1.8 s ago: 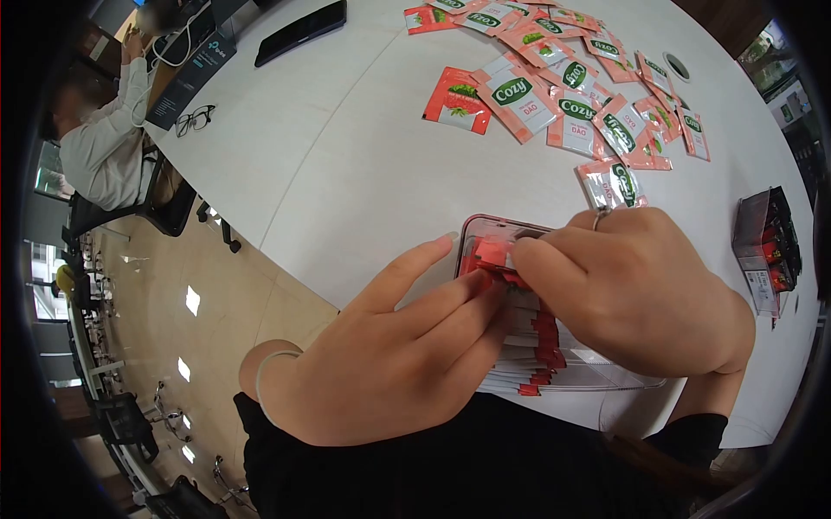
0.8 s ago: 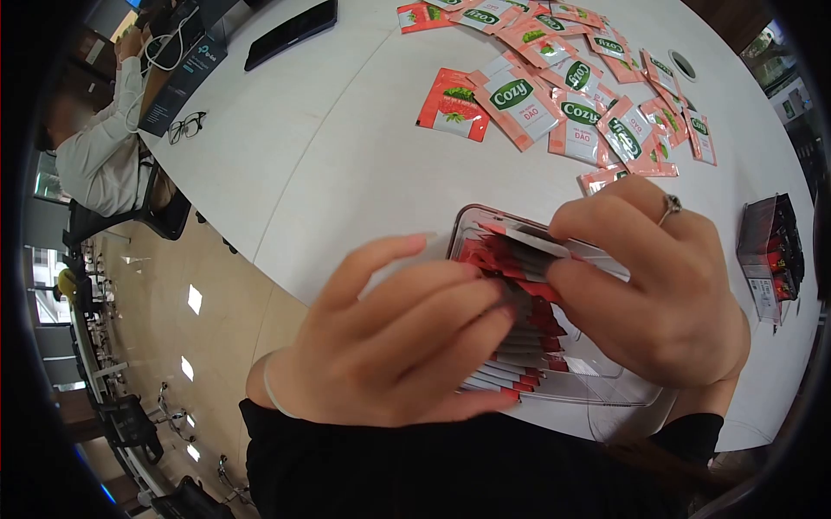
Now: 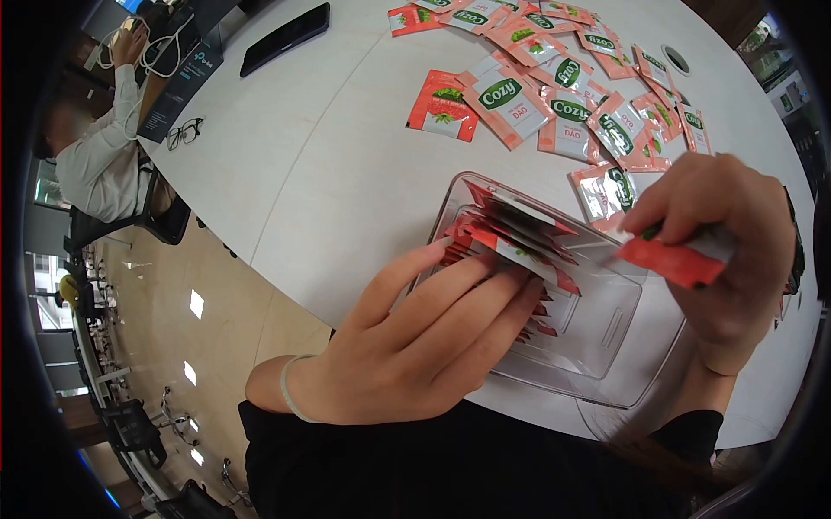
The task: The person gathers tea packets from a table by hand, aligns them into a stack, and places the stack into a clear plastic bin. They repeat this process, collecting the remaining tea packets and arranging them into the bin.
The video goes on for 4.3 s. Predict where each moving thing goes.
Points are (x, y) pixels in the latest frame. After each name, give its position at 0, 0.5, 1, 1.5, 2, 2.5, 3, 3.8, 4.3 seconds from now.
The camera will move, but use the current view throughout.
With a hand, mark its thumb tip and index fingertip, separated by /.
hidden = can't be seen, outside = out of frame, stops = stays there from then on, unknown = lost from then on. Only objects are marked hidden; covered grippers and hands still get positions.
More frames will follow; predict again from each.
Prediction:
clear plastic bin: (558, 292) (559, 278) (568, 279) (572, 280) (585, 280) (582, 286) (574, 281) (576, 278) (563, 289)
row of red and white tea packets: (509, 266) (512, 258) (515, 250) (521, 244) (516, 247) (523, 238) (546, 228) (515, 190) (521, 184)
stack of red Cozy tea packets: (678, 254) (542, 184) (563, 220) (575, 197) (559, 213) (571, 200) (697, 203) (571, 191) (570, 208)
left hand: (483, 341)/(517, 293) (512, 344)/(523, 244) (520, 291)/(477, 163) (541, 297)/(487, 152) (526, 275)/(482, 118) (539, 281)/(519, 121) (538, 236)/(524, 116) (521, 241)/(490, 86) (510, 233)/(506, 96)
right hand: (682, 258)/(683, 227) (579, 215)/(571, 176) (577, 222)/(579, 198) (590, 187)/(594, 171) (566, 222)/(568, 202) (554, 214)/(589, 205) (700, 155)/(722, 191) (582, 197)/(552, 123) (589, 224)/(550, 146)

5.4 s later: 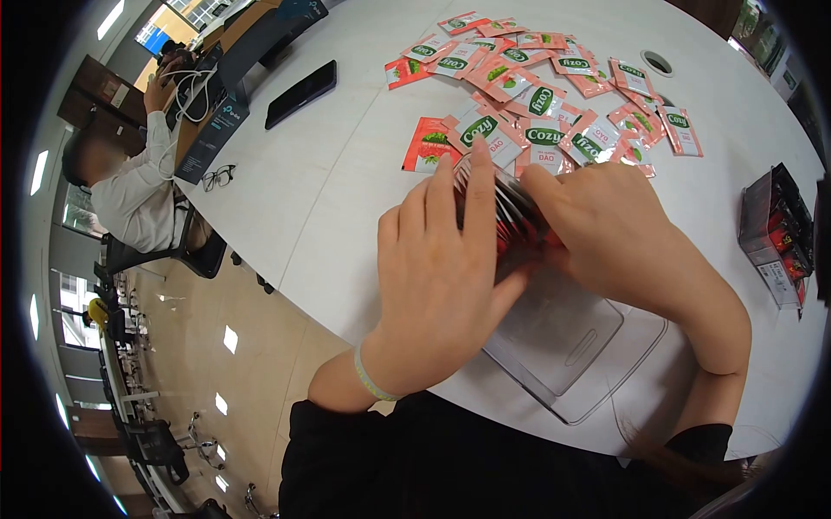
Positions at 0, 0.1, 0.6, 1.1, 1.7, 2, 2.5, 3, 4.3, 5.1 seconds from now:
clear plastic bin: (539, 305) (538, 305) (549, 298) (537, 303) (522, 298) (530, 297) (533, 302) (537, 308) (522, 307) (524, 305)
row of red and white tea packets: (500, 221) (508, 221) (437, 258) (524, 225) (468, 253) (476, 254) (482, 249) (477, 258) (457, 262) (459, 259)
stack of red Cozy tea packets: (548, 237) (551, 240) (582, 245) (569, 244) (555, 244) (554, 246) (549, 252) (548, 255) hidden hidden
left hand: (507, 265)/(479, 150) (514, 258)/(489, 143) (504, 210)/(484, 124) (517, 243)/(495, 137) (484, 361)/(483, 260) (492, 346)/(463, 249) (497, 302)/(467, 192) (480, 324)/(468, 191) (466, 380)/(431, 320) (469, 376)/(428, 313)
right hand: (557, 240)/(548, 197) (561, 249)/(551, 203) (577, 259)/(558, 207) (567, 264)/(552, 207) (542, 267)/(544, 230) (549, 262)/(545, 227) (548, 263)/(547, 229) (546, 257)/(546, 232) (532, 289)/(482, 284) (528, 283)/(487, 276)

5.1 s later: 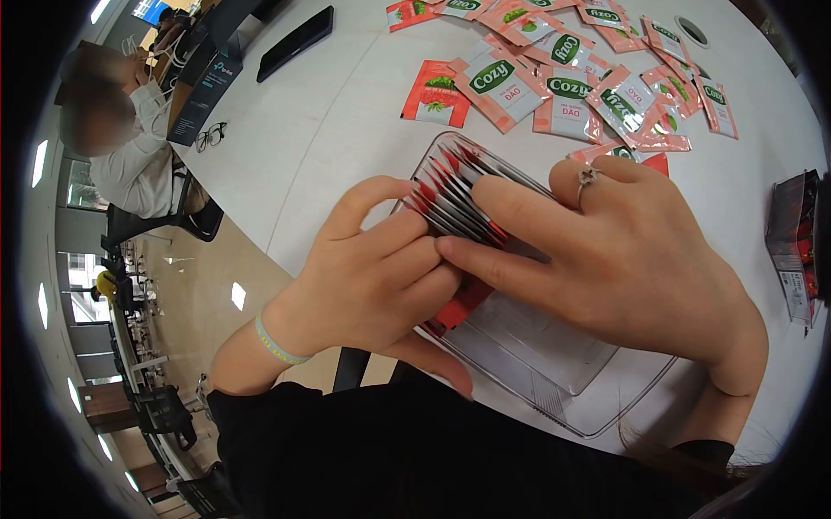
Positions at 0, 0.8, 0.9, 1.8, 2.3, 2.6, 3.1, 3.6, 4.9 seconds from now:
clear plastic bin: (532, 288) (516, 270) (514, 270) (560, 301) (565, 317) stops
row of red and white tea packets: (457, 227) (467, 248) (468, 250) (473, 334) stops
stack of red Cozy tea packets: hidden hidden hidden (650, 324) (566, 84) (494, 69) (365, 24) (396, 26) (406, 49)
red strawberry tea packet: (438, 93) (438, 93) (438, 93) (438, 93) (438, 93) (438, 93) (435, 97) (468, 50) hidden
red strawberry tea packet: (410, 13) (410, 13) (410, 13) (410, 13) (410, 13) (410, 13) (410, 13) (410, 13) (451, 48)
left hand: (463, 363)/(417, 290) (495, 369)/(332, 198) (495, 373)/(325, 200) (468, 413)/(383, 230) (590, 107)/(558, 43) (511, 83)/(528, 71) outside (406, 1)/(433, 10) (396, 69)/(415, 60)
right hand: (539, 262)/(489, 250) (527, 337)/(522, 307) (536, 333)/(530, 306) (558, 318)/(616, 322) outside/(520, 67) (437, 4)/(497, 54) (446, 115)/(431, 81) (464, 38)/(465, 29) (464, 77)/(465, 40)

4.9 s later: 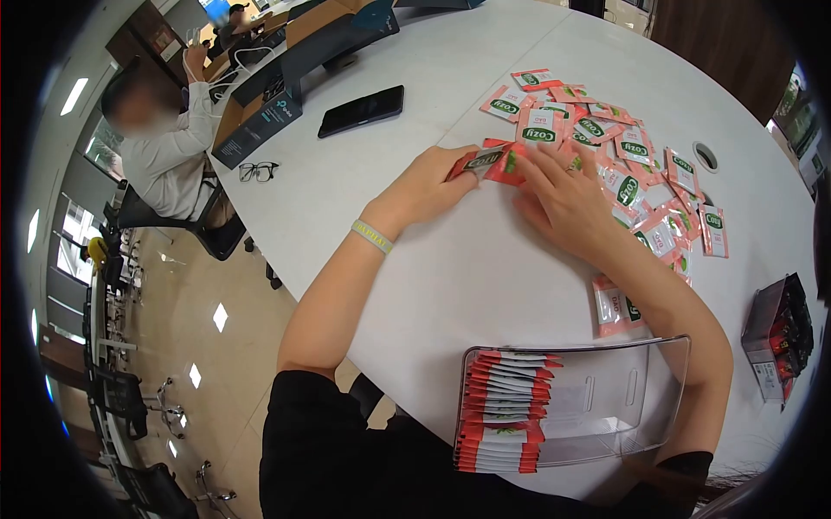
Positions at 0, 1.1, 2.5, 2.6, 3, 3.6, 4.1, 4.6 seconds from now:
stack of red Cozy tea packets: (476, 162) (489, 164) (467, 151) (470, 157) (471, 140) (550, 90) (542, 149) (477, 146)
red Cozy tea packet: hidden hidden (521, 115) (497, 141) hidden hidden hidden hidden
red Cozy tea packet: (535, 79) (535, 79) (535, 79) (535, 79) (535, 79) (550, 104) (562, 125) (541, 117)
left hand: (466, 180)/(480, 172) (505, 164)/(511, 152) (500, 146)/(500, 133) (500, 144)/(502, 137) (484, 149)/(493, 122) (541, 109)/(541, 101) (519, 161)/(551, 137) (508, 127)/(489, 119)
right hand: (518, 199)/(527, 167) (552, 141)/(561, 146) (553, 123)/(540, 127) (540, 132)/(532, 139) (538, 132)/(537, 150) (581, 110)/(586, 99) (570, 126)/(569, 112) (541, 142)/(549, 139)

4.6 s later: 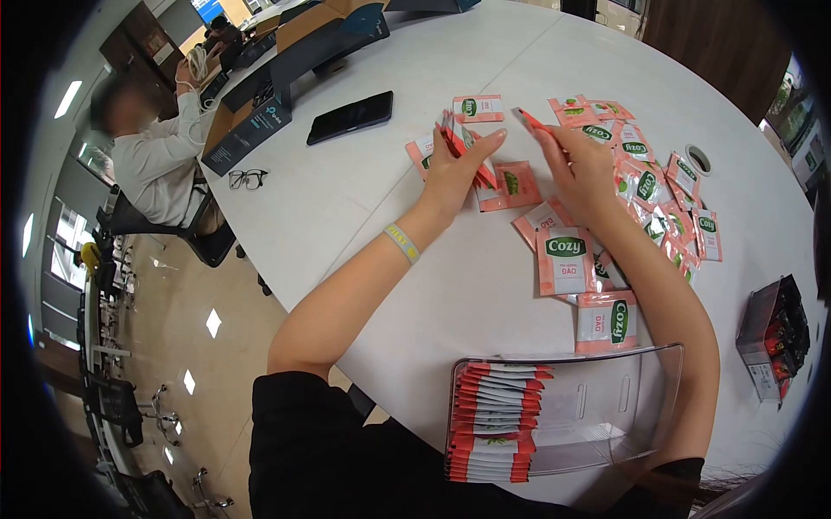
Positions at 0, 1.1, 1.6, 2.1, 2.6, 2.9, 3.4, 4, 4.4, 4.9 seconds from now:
clear plastic bin: (562, 413) (562, 413) (562, 413) (562, 413) (562, 413) (557, 406) (553, 390) (549, 390) (545, 388) (531, 393)
stack of red Cozy tea packets: (467, 153) (516, 183) (532, 189) (579, 253) (611, 420) (570, 398) (557, 392) (548, 394) (549, 397) (540, 370)
left hand: (499, 133)/(479, 125) (543, 199)/(544, 171) (541, 203)/(559, 157) (477, 112)/(583, 166) (529, 432)/(568, 370) (533, 446)/(528, 370) (502, 449)/(491, 363) (499, 449)/(470, 363) (466, 446)/(512, 348) (460, 386)/(534, 289)
right hand: (533, 149)/(540, 145) (502, 223)/(524, 116) (542, 234)/(521, 169) (595, 288)/(586, 221) (612, 426)/(636, 406) (590, 401)/(586, 387) (578, 393)/(563, 365) (567, 391)/(554, 364) (563, 394)/(557, 373) (554, 375)/(534, 342)

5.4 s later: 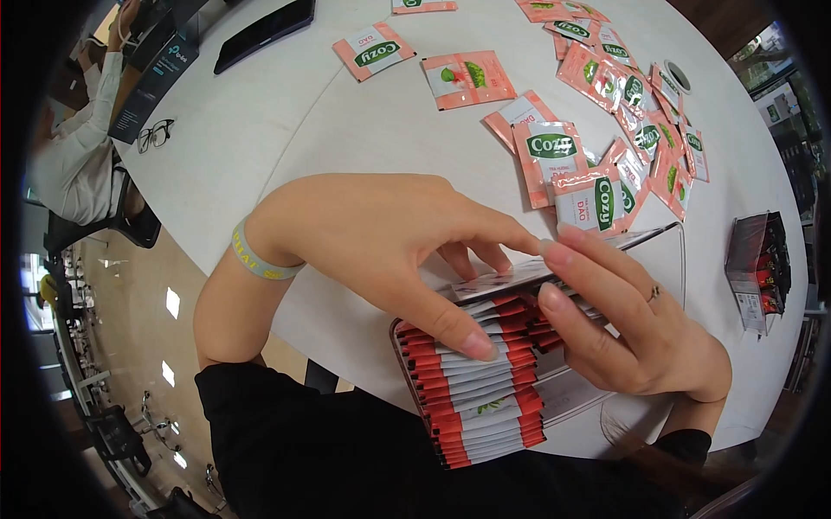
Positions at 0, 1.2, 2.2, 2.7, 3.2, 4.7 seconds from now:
stack of red Cozy tea packets: (552, 324) (571, 308) (568, 310) (568, 308) (547, 319) (573, 298)
left hand: (463, 350)/(518, 254) (473, 345)/(557, 254) (519, 316)/(553, 262) (517, 304)/(550, 259) (519, 301)/(552, 255) (525, 183)/(540, 216)
right hand: (580, 311)/(545, 294) (604, 337)/(643, 269) (577, 332)/(605, 318) (581, 324)/(591, 316) (591, 308)/(572, 279) (660, 471)/(739, 393)

